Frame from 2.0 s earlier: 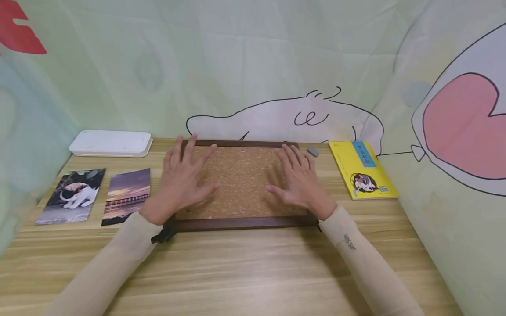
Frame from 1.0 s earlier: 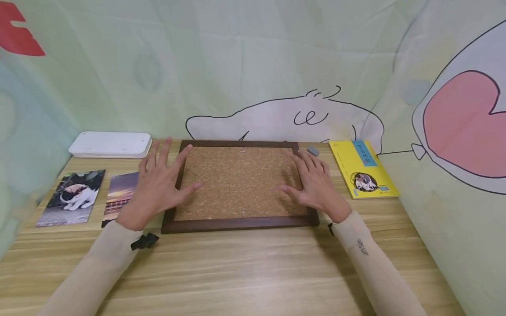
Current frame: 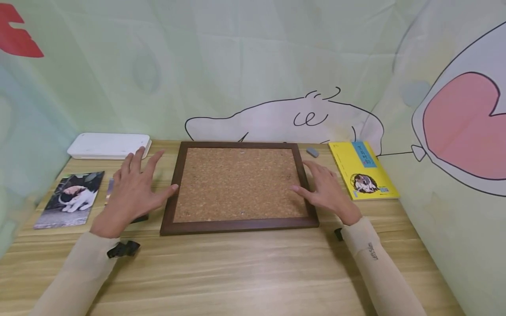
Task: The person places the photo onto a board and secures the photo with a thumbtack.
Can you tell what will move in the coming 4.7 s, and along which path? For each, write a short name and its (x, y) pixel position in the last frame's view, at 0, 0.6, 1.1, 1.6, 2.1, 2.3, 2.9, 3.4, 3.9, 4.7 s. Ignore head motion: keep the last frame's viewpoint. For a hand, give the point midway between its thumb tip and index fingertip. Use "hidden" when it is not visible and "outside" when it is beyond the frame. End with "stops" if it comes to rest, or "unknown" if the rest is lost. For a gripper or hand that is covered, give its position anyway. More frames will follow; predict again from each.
sunset pier photo: (123, 198) (123, 198) (123, 198) (123, 198) (123, 198) (135, 194) (133, 196) (136, 196) stops
small metal thumbtack: hidden hidden hidden hidden (327, 192) (326, 192) (327, 194) (326, 193) (325, 195) (315, 173)
left hand: (163, 169) (153, 173) (146, 177) (138, 180) (130, 183) (128, 186) stops
right hand: (289, 174) (298, 176) (308, 182) (318, 190) (319, 194) stops

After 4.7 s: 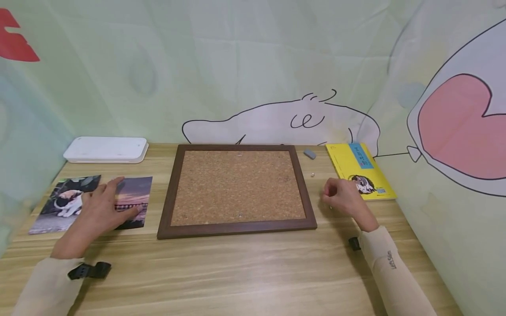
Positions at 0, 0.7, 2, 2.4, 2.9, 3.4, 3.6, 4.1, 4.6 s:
sunset pier photo: (130, 202) (131, 202) (128, 206) (128, 201) (144, 184) (165, 178) (173, 178) (186, 175) (195, 179)
small metal thumbtack: (331, 208) (331, 208) (327, 193) (321, 188) (310, 176) (298, 167) (293, 165) (283, 160) (264, 161)
small metal thumbtack: (312, 175) (309, 161) stops
left hand: (122, 192) (123, 192) (113, 186) (114, 179) (128, 167) (149, 162) (156, 162) (167, 161) (175, 165)
right hand: (315, 196) (318, 197) (317, 196) (311, 188) (300, 176) (288, 168) (284, 165) (272, 158) (255, 159)

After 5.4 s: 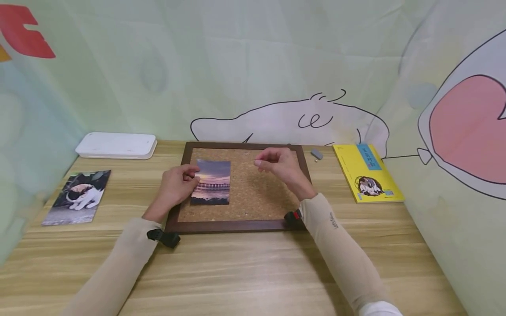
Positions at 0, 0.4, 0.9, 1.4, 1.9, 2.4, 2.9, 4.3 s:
small metal thumbtack: (255, 162) (249, 161) (238, 159) (229, 156) (223, 157) (214, 158) (212, 160) (213, 165)
right hand: (246, 161) (241, 161) (229, 158) (221, 155) (216, 156) (206, 159) (204, 160) (205, 167)

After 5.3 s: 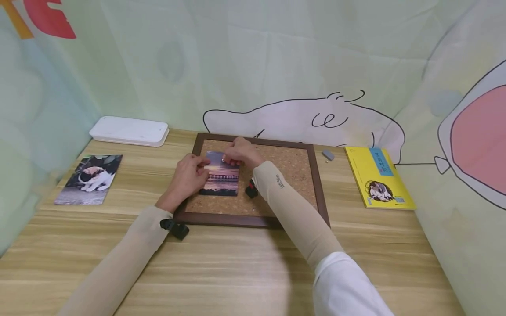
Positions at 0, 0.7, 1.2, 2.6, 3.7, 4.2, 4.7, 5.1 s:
left hand: (199, 166) (200, 165) (200, 166) (200, 166) (167, 151) (142, 152) (121, 152) (105, 154)
right hand: (218, 159) (217, 158) (218, 158) (216, 159) (256, 149) (281, 153) (297, 154) (311, 153)

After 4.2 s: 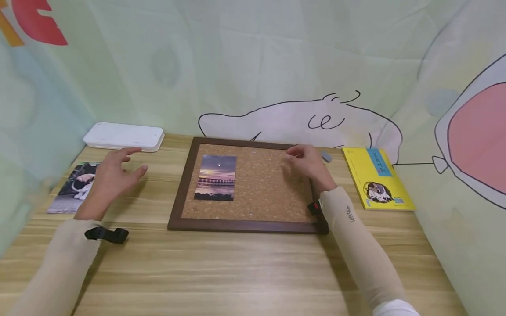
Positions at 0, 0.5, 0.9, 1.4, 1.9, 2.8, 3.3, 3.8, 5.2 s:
black and white cat photo: (76, 186) (76, 186) (76, 186) (93, 186) (91, 186) (100, 186) (103, 187) (108, 186) (144, 172)
left hand: (137, 158) (115, 158) (99, 161) (91, 166) (87, 169) (95, 176) (99, 176) (93, 177) (123, 159)
right hand: (277, 156) (294, 156) (308, 155) (315, 162) (314, 163) (313, 168) (317, 165) stops

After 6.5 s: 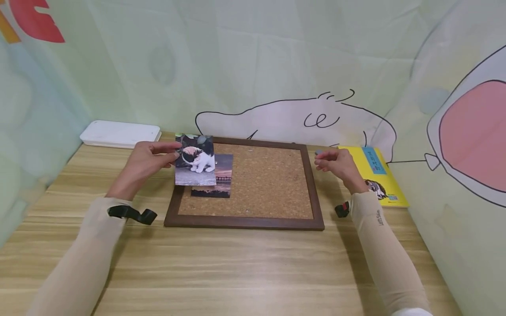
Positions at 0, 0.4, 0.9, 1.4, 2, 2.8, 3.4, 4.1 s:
black and white cat photo: (195, 161) (209, 158) (232, 158) (254, 163) (263, 168) (280, 173) (286, 177) (287, 176)
small metal thumbtack: (315, 162) (314, 161) (313, 160) (312, 159) (309, 159) (306, 159) (303, 159) (291, 161)
left hand: (173, 151) (187, 148) (210, 149) (232, 152) (242, 158) (259, 163) (266, 168) (267, 167)
right hand: (305, 160) (304, 160) (303, 158) (302, 158) (299, 157) (298, 158) (293, 158) (282, 161)

